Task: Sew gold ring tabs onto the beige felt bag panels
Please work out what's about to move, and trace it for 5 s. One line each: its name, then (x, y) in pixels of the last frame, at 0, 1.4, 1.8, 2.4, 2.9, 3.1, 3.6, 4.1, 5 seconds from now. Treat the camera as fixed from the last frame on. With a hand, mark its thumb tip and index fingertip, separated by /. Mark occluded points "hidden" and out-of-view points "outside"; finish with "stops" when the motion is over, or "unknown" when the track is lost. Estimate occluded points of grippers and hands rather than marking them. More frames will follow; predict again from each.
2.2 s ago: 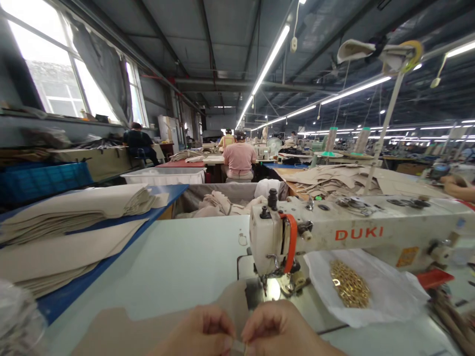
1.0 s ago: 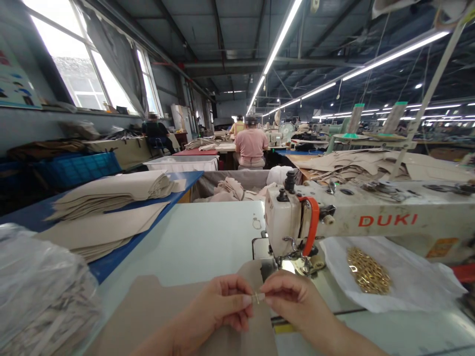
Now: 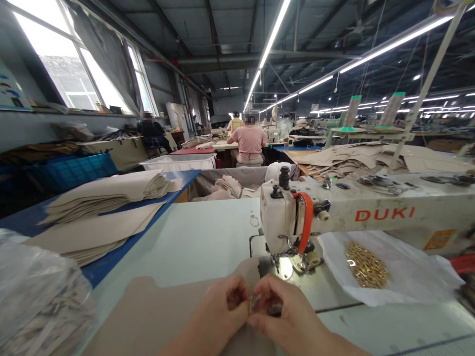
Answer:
beige felt bag panel: (182, 321) (186, 324) (197, 337) (201, 351) (202, 344) (204, 343) (205, 327) (211, 321) (207, 322)
small gold ring: (251, 304) (262, 289) (262, 289) hidden hidden hidden hidden hidden hidden
small beige fabric tab: (253, 302) (267, 289) (268, 288) (272, 284) hidden hidden hidden hidden hidden
left hand: (242, 312)/(244, 311) (249, 287)/(249, 274) (257, 297)/(257, 286) (268, 288)/(272, 299) (267, 287)/(271, 299) (269, 288)/(273, 298) (271, 286)/(273, 297) (274, 285)/(276, 294) (275, 288)/(277, 295)
right hand: (255, 326)/(254, 306) (275, 301)/(271, 302) (275, 294)/(276, 295) unknown

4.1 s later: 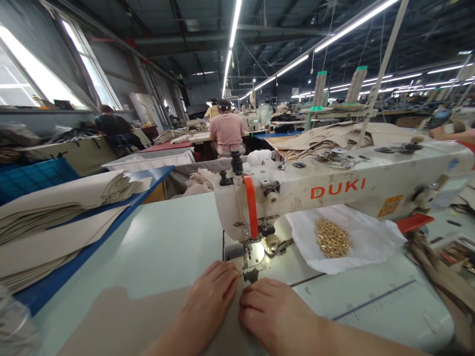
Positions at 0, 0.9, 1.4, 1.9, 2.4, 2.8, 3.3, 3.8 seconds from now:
beige felt bag panel: (160, 328) (157, 329) (153, 335) (174, 305) (180, 294) (175, 300) (176, 307) (180, 294)
left hand: (239, 275)/(243, 282) (240, 277)/(245, 283) (236, 279)/(245, 281) (246, 258)/(253, 263) (248, 254)/(253, 257) (247, 254)/(253, 257) (241, 272)/(252, 261) (240, 266)/(250, 257)
right hand: (241, 331)/(245, 328) (243, 312)/(237, 296) (244, 307)/(241, 296) (253, 281)/(250, 274) (254, 275)/(249, 271) (253, 276)/(251, 270) (252, 291)/(252, 287) (251, 289)/(253, 285)

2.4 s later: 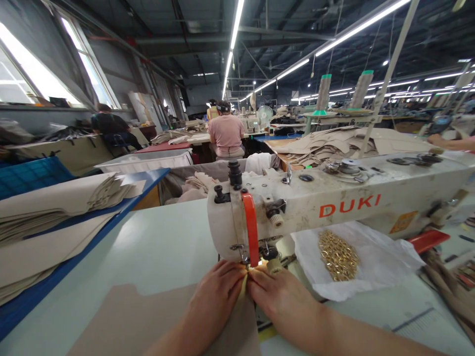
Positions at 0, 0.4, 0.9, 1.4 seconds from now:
beige felt bag panel: (167, 324) (162, 332) (162, 339) (168, 323)
left hand: (247, 275)/(252, 277) (246, 274)/(252, 277) (238, 294)/(251, 280) (237, 287)/(249, 275)
right hand: (253, 297)/(248, 292) (252, 297)/(249, 291) (250, 317)/(251, 311) (250, 314)/(251, 309)

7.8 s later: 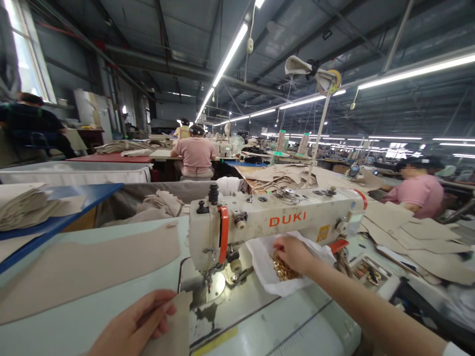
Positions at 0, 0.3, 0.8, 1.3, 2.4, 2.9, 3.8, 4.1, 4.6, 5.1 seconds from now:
small gold ring: hidden (276, 255) (274, 257) (197, 320) (186, 322) (183, 327) (182, 337) (182, 332) (179, 337) (182, 338)
small beige fabric tab: (177, 298) (176, 298) (176, 301) (180, 335) (182, 325) (176, 330) (186, 335) (188, 328) (184, 333) (188, 333)
left hand: (168, 304)/(172, 300) (165, 305)/(169, 301) (169, 307)/(172, 305) (179, 340)/(181, 352) (179, 328)/(182, 340) (183, 320)/(183, 319) (173, 352)/(173, 347) (178, 344)/(173, 341) (181, 340)/(170, 341) (177, 343)/(174, 348)

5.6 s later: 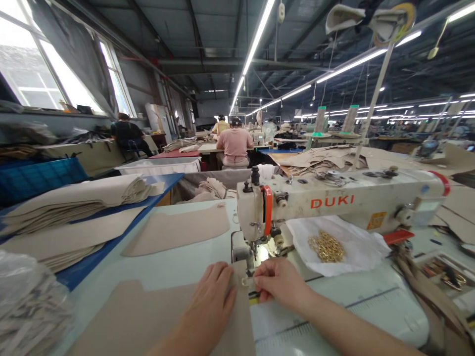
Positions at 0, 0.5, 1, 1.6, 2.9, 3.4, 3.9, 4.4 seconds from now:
beige felt bag panel: (167, 324) (170, 330) (168, 335) (170, 329) (175, 319) (174, 321) (172, 322) (181, 305)
small beige fabric tab: (250, 283) (244, 277) (245, 274) hidden hidden hidden hidden hidden
left hand: (231, 286)/(237, 276) (239, 281)/(243, 287) (240, 281)/(246, 289) (239, 280)/(245, 287) (247, 276)/(250, 284) (245, 277)/(249, 284) (242, 280)/(249, 287) (248, 269)/(256, 274)
right hand: (254, 284)/(255, 284) (242, 281)/(247, 281) unknown

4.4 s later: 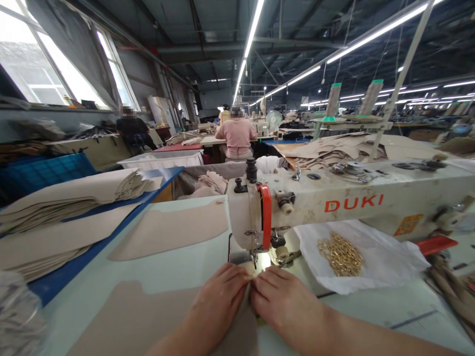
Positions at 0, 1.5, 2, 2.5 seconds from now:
beige felt bag panel: (167, 323) (181, 303) (183, 296) (185, 296)
left hand: (246, 282)/(255, 287) (243, 278)/(254, 266) (244, 278)/(254, 266) (245, 274)/(254, 262)
right hand: (256, 312)/(254, 305) (257, 301)/(261, 300) (256, 301)/(260, 299) (258, 296)/(258, 292)

